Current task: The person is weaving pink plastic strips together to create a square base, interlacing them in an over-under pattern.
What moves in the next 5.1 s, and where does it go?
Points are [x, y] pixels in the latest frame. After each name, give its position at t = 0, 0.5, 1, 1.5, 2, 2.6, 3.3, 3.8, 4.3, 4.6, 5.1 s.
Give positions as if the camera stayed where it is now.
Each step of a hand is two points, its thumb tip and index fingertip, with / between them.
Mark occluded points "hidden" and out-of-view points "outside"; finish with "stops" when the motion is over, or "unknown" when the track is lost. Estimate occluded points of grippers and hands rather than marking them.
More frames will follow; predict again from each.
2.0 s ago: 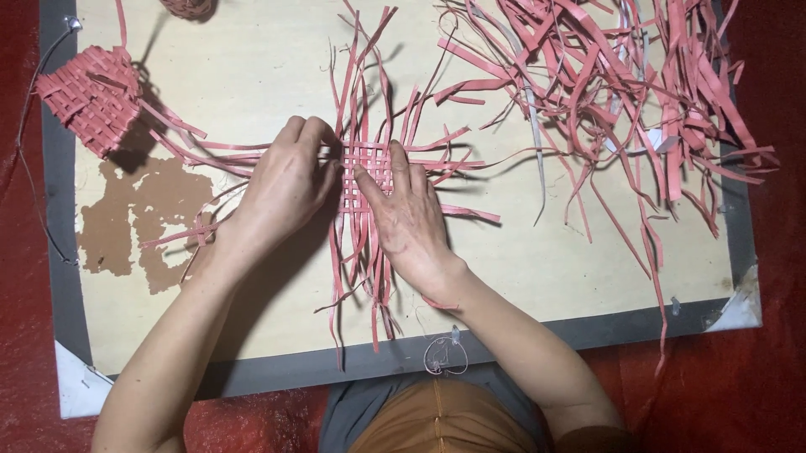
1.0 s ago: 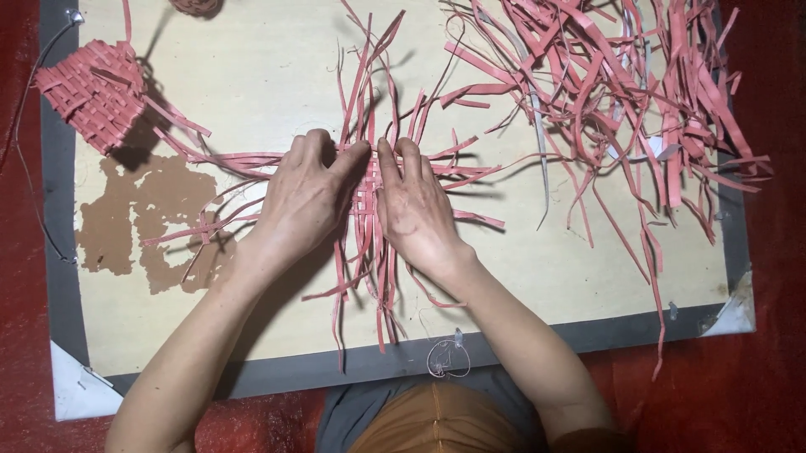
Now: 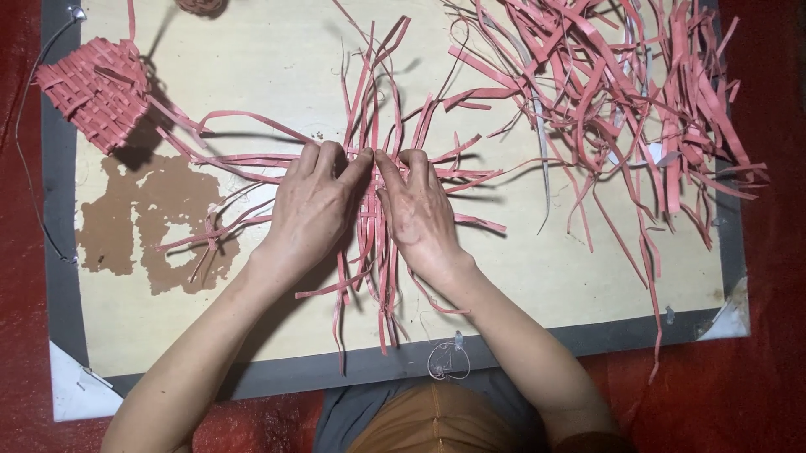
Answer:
left hand: [352, 186]/[366, 156] [326, 184]/[346, 143] [361, 205]/[367, 152] [364, 196]/[370, 152] [363, 198]/[370, 151] [362, 198]/[367, 147] [355, 215]/[368, 152] [347, 222]/[363, 155] stops
right hand: [382, 191]/[380, 156] [454, 212]/[418, 183] [397, 198]/[408, 154] [398, 201]/[402, 154] [404, 196]/[394, 139] [398, 203]/[388, 149] [398, 208]/[390, 156] [393, 218]/[389, 157] [395, 213]/[389, 157] [394, 206]/[390, 151] [394, 205]/[390, 155]

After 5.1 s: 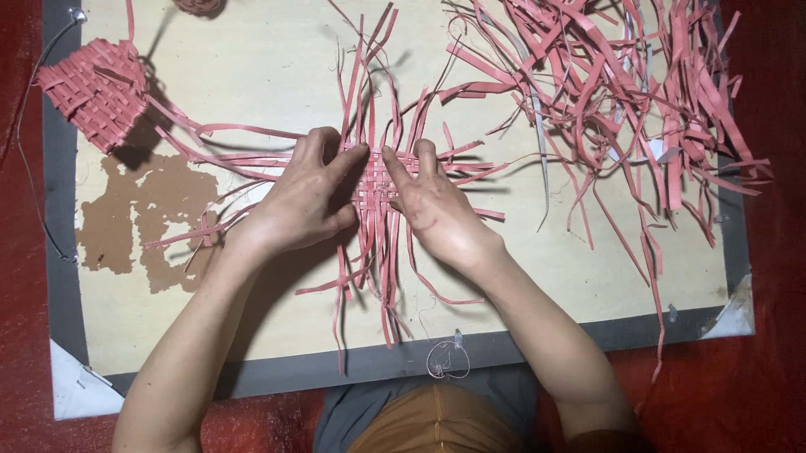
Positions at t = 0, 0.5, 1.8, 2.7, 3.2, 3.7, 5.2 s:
left hand: [347, 215]/[366, 152] [341, 201]/[366, 153] [340, 190]/[365, 156] [333, 181]/[343, 163] [330, 178]/[338, 169] [332, 179]/[340, 169] [332, 179]/[340, 161]
right hand: [394, 202]/[389, 152] [398, 200]/[391, 155] [404, 188]/[388, 153] [412, 184]/[408, 168] [402, 178]/[403, 168] [397, 183]/[401, 167] [402, 187]/[400, 140]

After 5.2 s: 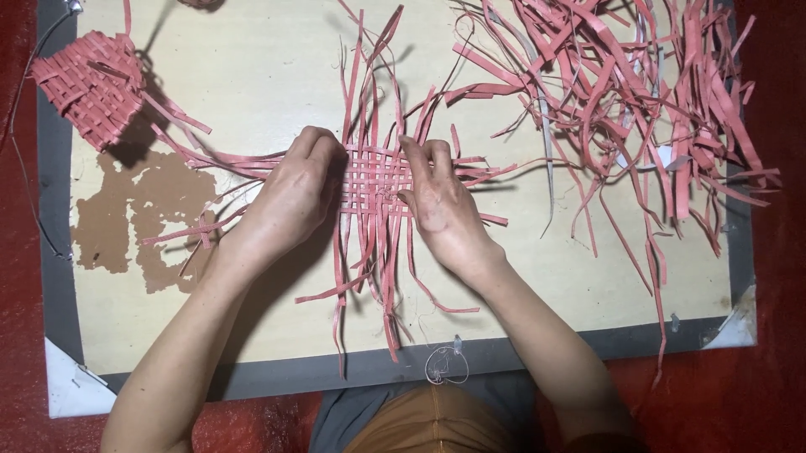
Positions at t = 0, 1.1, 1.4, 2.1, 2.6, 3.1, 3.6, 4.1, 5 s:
left hand: [331, 183]/[340, 165] [325, 184]/[348, 149] [328, 183]/[330, 148] [327, 184]/[335, 147] [304, 153]/[315, 143] [309, 142]/[327, 141] [345, 197]/[349, 157] [363, 204]/[360, 145] [363, 198]/[365, 140]
right hand: [403, 193]/[401, 144] [402, 194]/[386, 156] [401, 200]/[388, 161] [347, 235]/[352, 180] [347, 235]/[355, 181] [347, 234]/[354, 180] [355, 228]/[360, 171] [410, 188]/[414, 147] [419, 191]/[392, 146]

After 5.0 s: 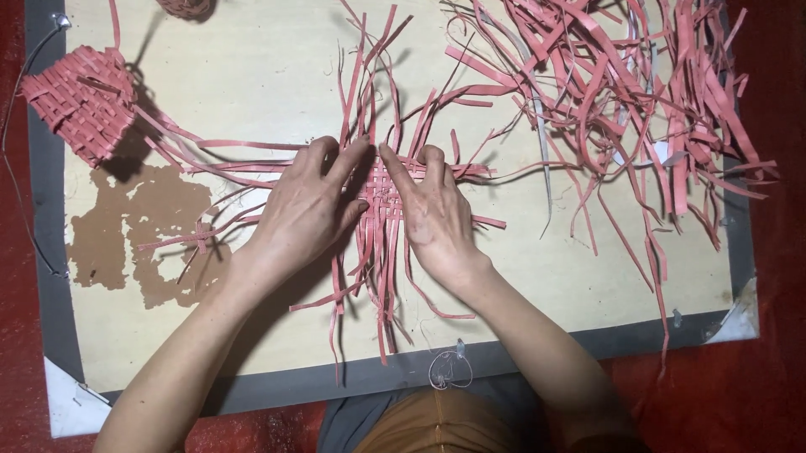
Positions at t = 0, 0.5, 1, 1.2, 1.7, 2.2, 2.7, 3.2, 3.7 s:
pink woven lattice base with loose strip ends: [374, 187] [373, 189] [373, 189] [373, 189] [374, 191] [375, 196] [392, 193] stops
left hand: [360, 205]/[361, 146] [362, 204]/[365, 157] [365, 206]/[350, 153] [365, 208]/[351, 158] [363, 208]/[349, 159] [358, 210]/[361, 172] [333, 199]/[349, 167] [298, 174]/[327, 153] [383, 169]/[405, 160]
right hand: [417, 196]/[388, 152] [416, 196]/[386, 157] [415, 199]/[385, 164] [416, 198]/[386, 162] [416, 201]/[387, 164] [408, 210]/[382, 169] [518, 232]/[476, 205] [659, 125]/[674, 100] [634, 122]/[637, 117]

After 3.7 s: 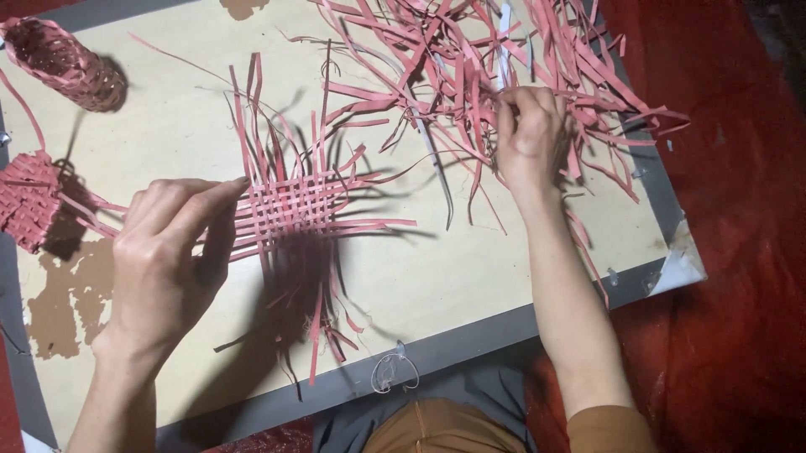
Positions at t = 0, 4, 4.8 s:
tangled pile of pink plastic strips: [497, 82] [508, 104] [480, 86]
long pink plastic strip: hidden [755, 65] [608, 53]
right hand: [501, 105]/[502, 100] [767, 184]/[775, 135] [550, 123]/[544, 105]

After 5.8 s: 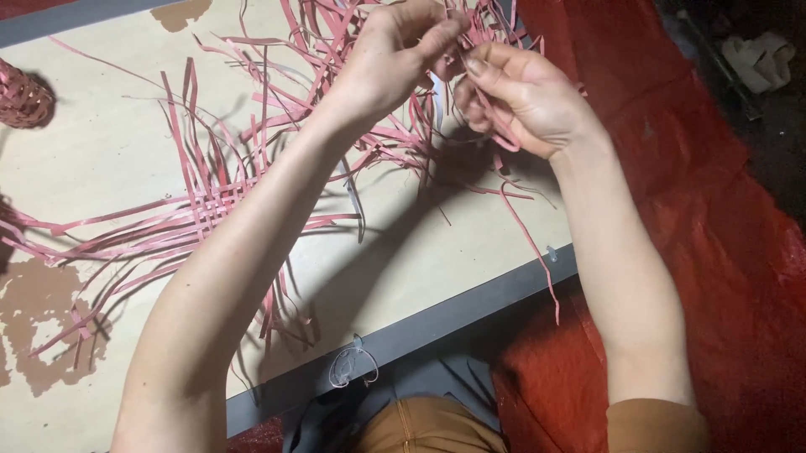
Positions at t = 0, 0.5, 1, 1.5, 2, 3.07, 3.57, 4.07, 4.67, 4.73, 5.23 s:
tangled pile of pink plastic strips: [416, 78] [409, 77] [406, 75] [399, 82] [399, 74] [388, 72] [376, 77] [372, 65] [390, 68] stops
left hand: [455, 21]/[457, 35] [382, 71]/[359, 35] [363, 98]/[364, 72] [366, 104]/[370, 82] outside outside [218, 38]/[228, 56] unknown
right hand: [474, 65]/[463, 64] [519, 55]/[522, 46] [494, 44]/[497, 45] [448, 66]/[447, 61] [443, 86]/[440, 81] [475, 66]/[453, 30] [410, 18]/[392, 10] [411, 22]/[451, 2] [413, 39]/[416, 41] [405, 23]/[416, 31] outside

